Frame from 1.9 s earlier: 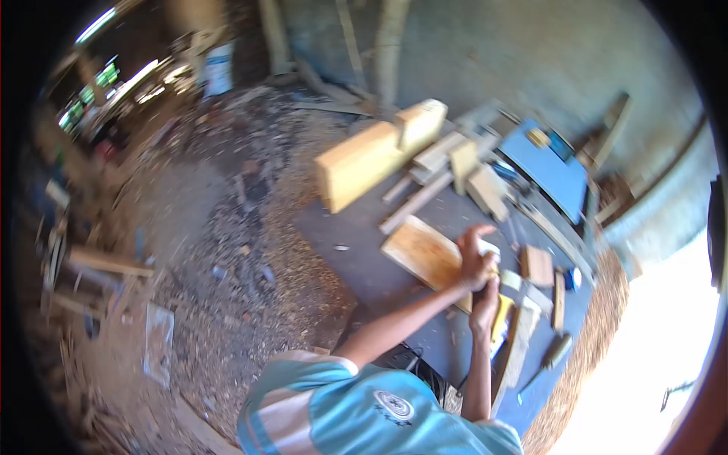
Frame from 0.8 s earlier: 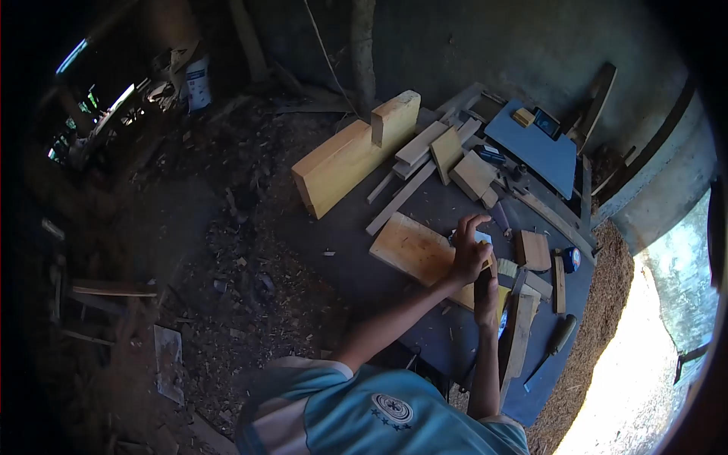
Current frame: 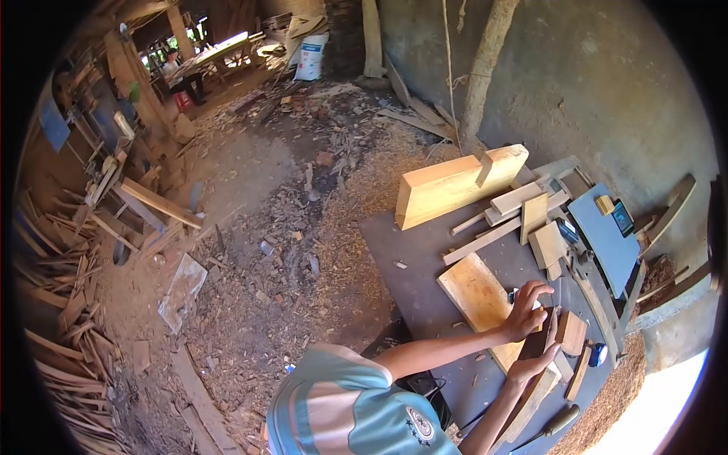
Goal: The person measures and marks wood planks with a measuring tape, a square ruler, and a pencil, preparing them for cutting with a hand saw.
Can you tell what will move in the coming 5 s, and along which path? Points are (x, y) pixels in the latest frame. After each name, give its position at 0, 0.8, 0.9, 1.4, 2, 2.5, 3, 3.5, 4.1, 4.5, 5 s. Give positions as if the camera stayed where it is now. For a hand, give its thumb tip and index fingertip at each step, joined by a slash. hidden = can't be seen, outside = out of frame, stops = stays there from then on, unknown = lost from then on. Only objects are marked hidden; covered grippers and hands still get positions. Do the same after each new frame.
dark folded sandpaper: (541, 338) (522, 346) (521, 347) (525, 348) (529, 345) (530, 347) (530, 347) (523, 347) (524, 348) (530, 348) (534, 343)
left hand: (545, 313)/(548, 290) (547, 315)/(550, 306) (547, 315)/(546, 316) (543, 320)/(538, 320) (541, 321)/(534, 321) (542, 321)/(536, 321) (544, 319)/(536, 320) (542, 320)/(531, 325) (540, 322)/(535, 324) (543, 319)/(539, 314) (539, 322)/(552, 314)
right hand: (554, 340)/(547, 313) (538, 337)/(531, 321) (537, 339)/(530, 323) (524, 342)/(525, 331) (519, 341)/(525, 333) (525, 351)/(540, 335) (505, 352)/(545, 324) (503, 351)/(543, 321) (505, 353)/(541, 322) (510, 355)/(544, 323) (510, 355)/(550, 325)

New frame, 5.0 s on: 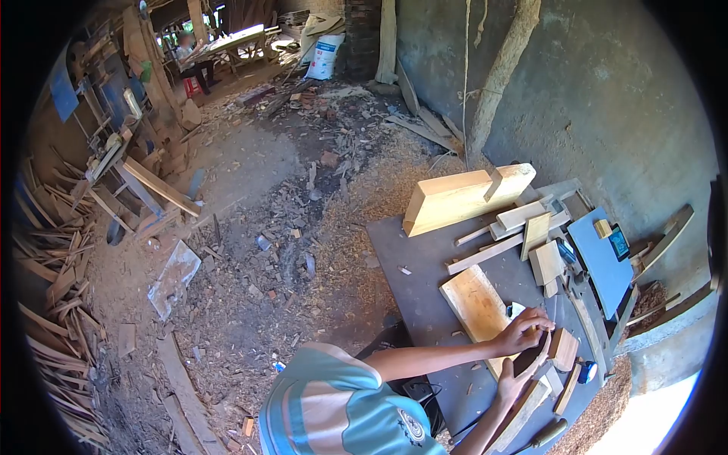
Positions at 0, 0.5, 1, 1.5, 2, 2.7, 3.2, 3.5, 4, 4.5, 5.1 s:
small thin wooden piece: hidden hidden hidden hidden (532, 345) (530, 345) (531, 345) (531, 347) (506, 337) (502, 333) (502, 331)
dark folded sandpaper: (531, 355) (520, 360) (521, 360) (533, 356) (515, 359) (519, 362) (520, 360) (514, 358) (514, 349) (515, 345) (520, 345)
left hand: (537, 335)/(550, 328) (540, 334)/(551, 326) (538, 335)/(550, 328) (538, 335)/(550, 328) (538, 332)/(549, 327) (540, 329)/(550, 325) (540, 328)/(550, 325) (543, 330)/(548, 327) (505, 340)/(507, 332) (505, 338)/(509, 331) (511, 335)/(513, 329)
right hand: (507, 365)/(547, 338) (501, 365)/(535, 341) (503, 366)/(534, 340) (510, 368)/(547, 337) (500, 363)/(530, 335) (499, 362)/(535, 337) (498, 361)/(537, 339) (499, 360)/(529, 339) (498, 367)/(526, 337) (498, 363)/(526, 334) (498, 359)/(521, 333)

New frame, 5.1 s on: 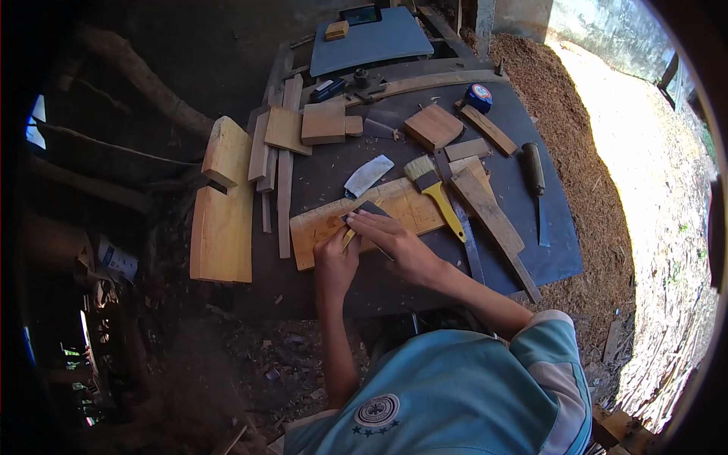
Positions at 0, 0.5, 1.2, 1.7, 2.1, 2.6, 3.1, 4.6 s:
small thin wooden piece: (348, 237) (355, 229) (351, 225) (354, 223) (351, 229) (345, 229) (346, 220) (378, 215)
dark folded sandpaper: (372, 220) (372, 207) (364, 201) (369, 203) (364, 208) (379, 211) (391, 200) (402, 209)
left hand: (358, 225)/(353, 218) (361, 230)/(355, 221) (356, 229)/(352, 223) (357, 228)/(353, 222) (354, 231)/(351, 224) (342, 234)/(327, 224) (340, 226)/(335, 217) (383, 226)/(362, 201)
right hand: (382, 249)/(351, 220) (387, 234)/(358, 203) (376, 226)/(349, 195) (381, 220)/(357, 190) (375, 229)/(348, 199) (396, 232)/(363, 199) (408, 221)/(379, 183) (402, 227)/(390, 194)

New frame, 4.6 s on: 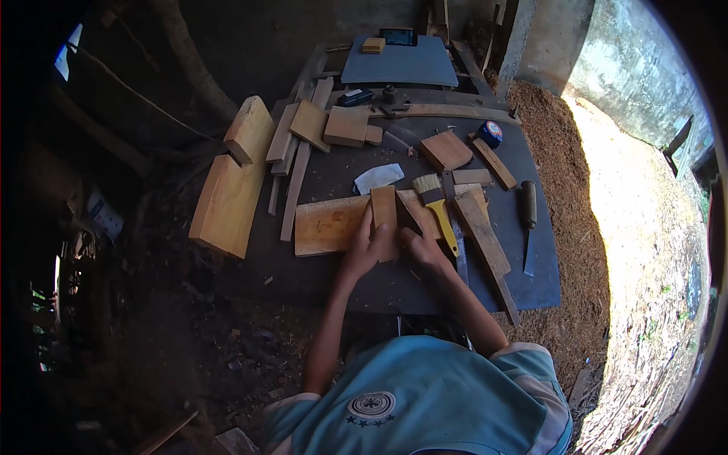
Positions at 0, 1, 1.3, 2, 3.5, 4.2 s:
small thin wooden piece: (384, 216) (350, 203) (360, 204) (372, 206) (362, 199) (365, 193)
dark folded sandpaper: (407, 215) (377, 209) (389, 205) (381, 208) (375, 207) (383, 206)
left hand: (387, 226)/(371, 202) (360, 211)/(347, 193) (361, 212)/(346, 198) (363, 238)/(352, 220) (346, 169)/(345, 185) (350, 157)/(350, 173)
right hand: (404, 231)/(399, 199) (393, 235)/(367, 198) (397, 234)/(373, 201) (390, 235)/(369, 209) (370, 224)/(365, 188) (377, 213)/(368, 201)

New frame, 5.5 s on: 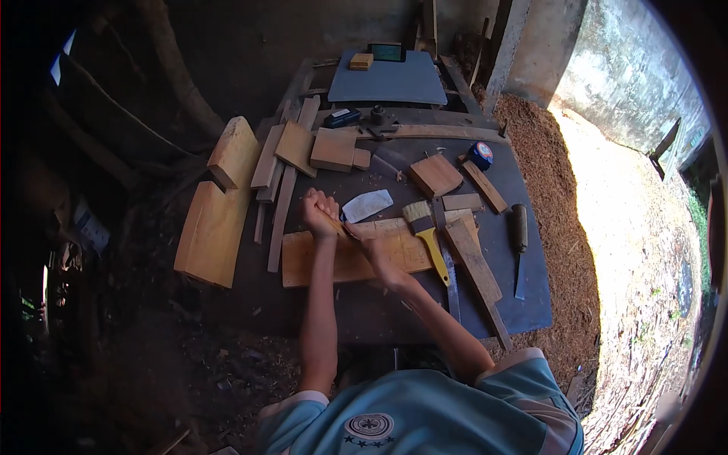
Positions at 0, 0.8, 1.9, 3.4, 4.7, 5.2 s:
small thin wooden piece: (333, 224) (356, 237) (341, 249) (357, 243) (350, 246) (351, 250)
dark folded sandpaper: (355, 237) (386, 252) (366, 251) (366, 240) (372, 244) (372, 248)
left hand: (315, 192)/(318, 206) (347, 199)/(343, 208) (332, 226)/(336, 227) (345, 221)/(338, 224) (344, 228)/(336, 225) (339, 228)/(335, 201)
right hand: (364, 228)/(344, 227) (403, 244)/(383, 253) (366, 277)/(355, 234) (370, 260)/(353, 230) (374, 271)/(359, 239) (377, 274)/(356, 241)

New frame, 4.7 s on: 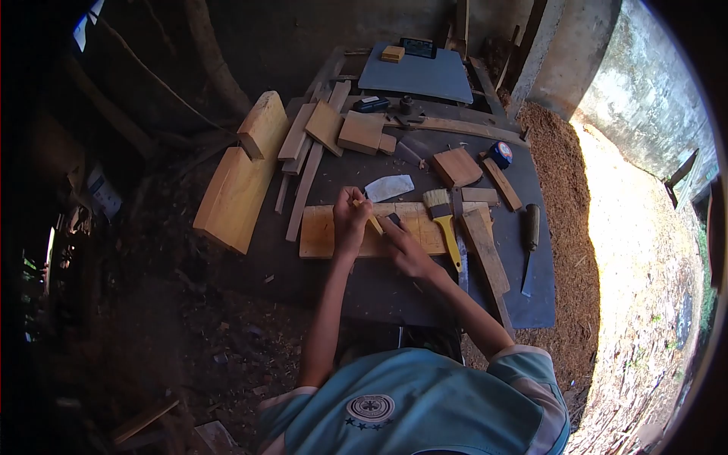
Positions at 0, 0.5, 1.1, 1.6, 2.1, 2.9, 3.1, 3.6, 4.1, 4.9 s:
small thin wooden piece: (372, 220) (373, 223) (366, 227) (371, 228) (394, 202) (393, 205) (396, 208) (391, 210) (389, 217) (388, 209)
dark folded sandpaper: (391, 224) (391, 227) (384, 227) (395, 231) (502, 218) stops
yellow-handled paintbrush: (444, 223) (444, 223) (444, 223) (444, 223) (444, 223) (457, 206) (437, 180) (408, 178) (391, 184) (416, 157)
left hand: (369, 201)/(360, 199) (365, 200)/(362, 176) (351, 207)/(354, 181) (354, 208)/(358, 184) (401, 212)/(396, 192) (380, 181)/(402, 185) (385, 184)/(405, 187) (376, 182)/(397, 184) (372, 183)/(392, 182) (374, 186)/(398, 191)
right hand: (391, 249)/(379, 217) (395, 252)/(377, 218) (394, 254)/(372, 220) (405, 252)/(383, 228) (465, 245)/(460, 223) (442, 212)/(442, 203) (426, 186)/(425, 180) (399, 182)/(397, 173) (381, 191)/(381, 177) (403, 180)/(399, 172)

